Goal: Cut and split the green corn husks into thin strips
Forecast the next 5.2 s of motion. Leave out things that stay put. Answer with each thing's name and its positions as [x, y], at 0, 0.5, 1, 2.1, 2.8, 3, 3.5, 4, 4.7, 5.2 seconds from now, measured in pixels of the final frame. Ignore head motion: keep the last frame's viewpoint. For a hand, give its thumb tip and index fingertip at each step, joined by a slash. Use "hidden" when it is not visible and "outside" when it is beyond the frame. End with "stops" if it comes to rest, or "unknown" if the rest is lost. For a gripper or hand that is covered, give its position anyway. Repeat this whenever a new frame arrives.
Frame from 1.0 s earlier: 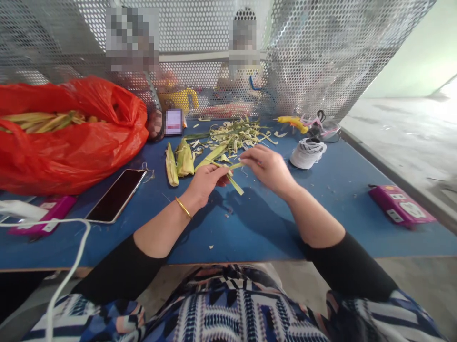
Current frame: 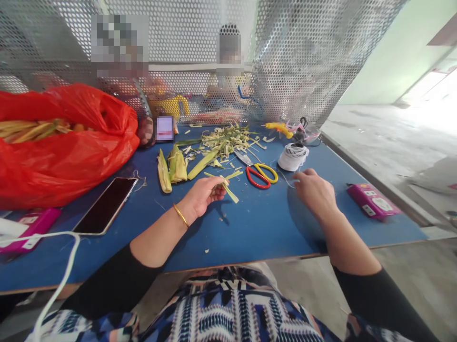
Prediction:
folded green corn husk strip piece: [226, 183] [223, 182] [221, 178] [215, 179] [212, 176] [212, 176] [213, 177] [215, 178] [218, 173] [224, 183]
scissors with red and yellow handles: [256, 171] [256, 171] [256, 171] [256, 171] [260, 178] [278, 191] [273, 201] [262, 193] [276, 189] [276, 189]
left hand: [226, 181]/[227, 184] [225, 178]/[224, 180] [222, 176]/[223, 177] [216, 177]/[216, 175] [211, 174]/[213, 172] [212, 172]/[213, 170] [212, 172]/[213, 171] [214, 174]/[215, 172] [219, 167]/[218, 174] [228, 177]/[225, 183]
right hand: [295, 181]/[290, 181] [272, 156]/[268, 162] [251, 170]/[247, 173] [279, 154]/[293, 145] [274, 189]/[266, 176] [281, 198]/[278, 185] [264, 198]/[260, 200] [247, 191]/[257, 196] [240, 176]/[237, 170] [227, 177]/[225, 181]

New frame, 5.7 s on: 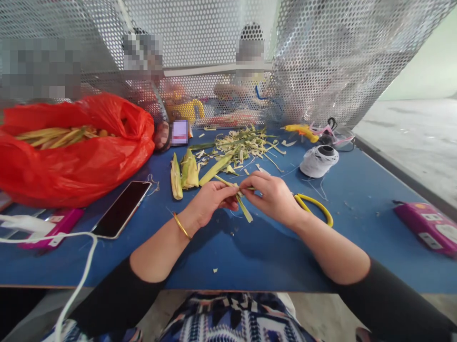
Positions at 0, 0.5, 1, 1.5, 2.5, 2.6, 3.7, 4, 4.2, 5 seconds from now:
folded green corn husk strip piece: [239, 197] [234, 192] [233, 188] [240, 201] [227, 178] [228, 179] [229, 181] [229, 182] [231, 186] [232, 180]
left hand: [243, 189]/[239, 196] [233, 183]/[233, 186] [233, 181]/[233, 185] [245, 198]/[242, 203] [227, 176]/[230, 184] [229, 179]/[232, 185] [229, 181]/[232, 184] [233, 184]/[236, 187] [236, 186]/[238, 189] [234, 179]/[235, 185]
right hand: [243, 188]/[240, 192] [234, 193]/[238, 195] [251, 177]/[252, 183] [257, 172]/[254, 181] [239, 195]/[240, 204] [239, 197]/[238, 206] [240, 197]/[236, 206] [238, 195]/[240, 205] [239, 197]/[241, 208] [246, 180]/[250, 184]

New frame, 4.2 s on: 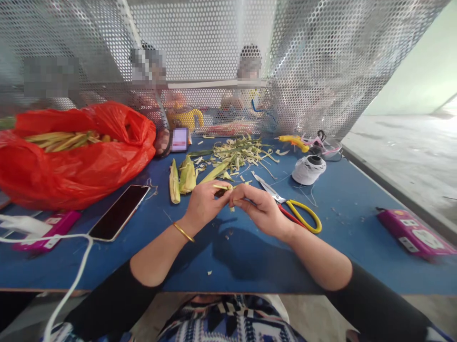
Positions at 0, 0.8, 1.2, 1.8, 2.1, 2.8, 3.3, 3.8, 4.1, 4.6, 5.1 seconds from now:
folded green corn husk strip piece: [227, 190] [228, 184] [232, 197] [225, 184] [225, 190] [226, 185] [232, 196] [231, 220] stops
left hand: [231, 191]/[234, 194] [230, 183]/[231, 189] [234, 197]/[237, 201] [224, 182]/[227, 187] [226, 189]/[230, 190] [226, 186]/[227, 192] [229, 196]/[229, 200] [234, 225]/[226, 222] [214, 209]/[215, 213] [228, 197]/[226, 207] [234, 212]/[232, 206]
right hand: [234, 200]/[236, 210] [241, 185]/[245, 188] [242, 189]/[243, 196] [239, 200]/[240, 204] [236, 198]/[236, 207] [235, 201]/[234, 209] [237, 192]/[241, 196] [235, 210]/[236, 216] [236, 213]/[237, 217] [234, 212]/[237, 215] [231, 207]/[235, 211]

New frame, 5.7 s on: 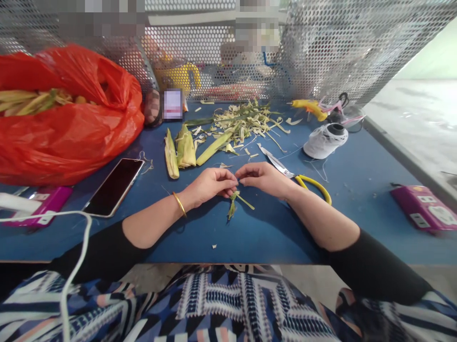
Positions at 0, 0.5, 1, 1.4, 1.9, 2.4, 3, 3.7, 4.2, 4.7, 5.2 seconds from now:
folded green corn husk strip piece: [235, 199] [235, 198] [236, 196] [236, 195] [236, 194] [237, 194] [237, 191] [232, 190] [232, 189] stops
left hand: [241, 185]/[236, 186] [241, 182]/[233, 181] [240, 179]/[232, 179] [241, 178]/[231, 178] [242, 177]/[231, 178] [243, 179]/[232, 179] [243, 183]/[233, 179] [229, 177]/[233, 180] [231, 174]/[231, 179] [234, 173]/[234, 176] [233, 172]/[233, 176]
right hand: [239, 182]/[235, 180] [239, 183]/[242, 186] [239, 183]/[242, 186] [239, 175]/[243, 181] [236, 172]/[240, 182] [238, 180]/[241, 186] [242, 176]/[235, 167] [237, 180]/[230, 174] [237, 180]/[230, 174] [236, 178]/[229, 179] [236, 176]/[237, 179]

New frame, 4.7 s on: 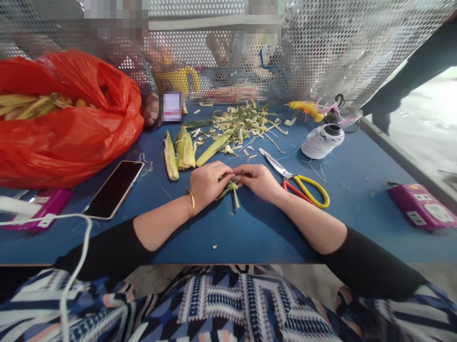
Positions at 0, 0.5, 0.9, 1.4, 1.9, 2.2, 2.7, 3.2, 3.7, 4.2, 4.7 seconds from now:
folded green corn husk strip piece: [232, 189] [233, 187] [230, 186] [226, 181] [229, 186] [229, 188] [230, 187] [236, 163] [235, 164] [227, 165] [221, 159]
left hand: [233, 174]/[233, 177] [232, 173]/[232, 177] [229, 171]/[230, 175] [220, 169]/[219, 176] [228, 167]/[222, 173] [228, 171]/[224, 177] [228, 170]/[225, 176] [230, 155]/[224, 153] [244, 166]/[239, 170] [232, 166]/[231, 175] [227, 161]/[223, 171]
right hand: [235, 179]/[228, 180] [235, 177]/[236, 180] [241, 179]/[241, 182] [239, 179]/[242, 184] [236, 181]/[238, 183] [238, 184]/[238, 186] [235, 180]/[233, 178] [244, 161]/[244, 164] [252, 153]/[251, 156] [271, 147]/[271, 145] [306, 198]/[297, 180]

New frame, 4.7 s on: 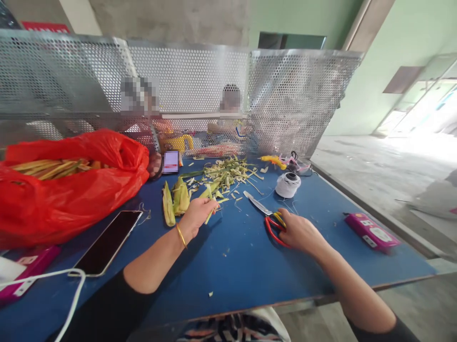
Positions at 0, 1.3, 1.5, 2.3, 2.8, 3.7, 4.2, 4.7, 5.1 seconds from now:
folded green corn husk strip piece: [214, 202] [207, 190] [209, 192] stops
scissors with red and yellow handles: [270, 219] [249, 214] [246, 215] [246, 213] [249, 205] [250, 212] stops
left hand: [218, 204]/[215, 212] [216, 187]/[211, 195] [218, 188]/[213, 196] [222, 194]/[218, 201] [223, 189]/[221, 195] [215, 193]/[214, 194] stops
right hand: [286, 231]/[277, 217] [242, 210]/[236, 222] [241, 211]/[238, 224] [231, 216]/[239, 224] [237, 209]/[239, 213] [240, 219]/[241, 212] [240, 221]/[241, 218] unknown

